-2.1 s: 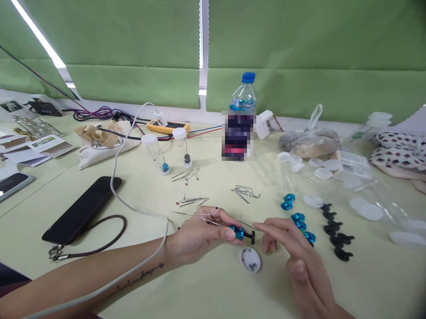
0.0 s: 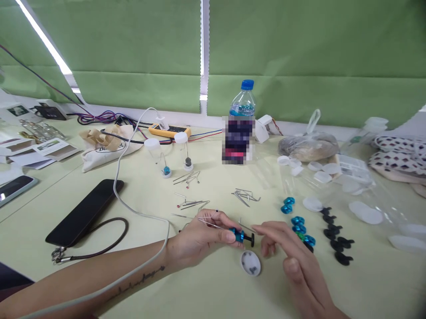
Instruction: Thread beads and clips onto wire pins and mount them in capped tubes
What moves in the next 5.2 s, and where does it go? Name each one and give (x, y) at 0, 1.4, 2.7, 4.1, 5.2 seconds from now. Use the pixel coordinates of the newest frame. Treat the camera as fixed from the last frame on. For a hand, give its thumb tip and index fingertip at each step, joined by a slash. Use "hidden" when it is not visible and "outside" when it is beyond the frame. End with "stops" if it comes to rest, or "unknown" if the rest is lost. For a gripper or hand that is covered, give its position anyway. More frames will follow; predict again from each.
right hand: (292, 262)/(256, 232) (289, 263)/(254, 234) (286, 252)/(260, 226) (290, 243)/(255, 234) (290, 249)/(255, 232)

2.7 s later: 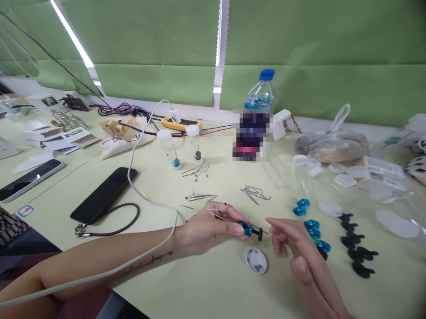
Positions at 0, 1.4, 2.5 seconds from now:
right hand: (298, 254)/(270, 225) (303, 247)/(264, 233) (303, 252)/(264, 231)

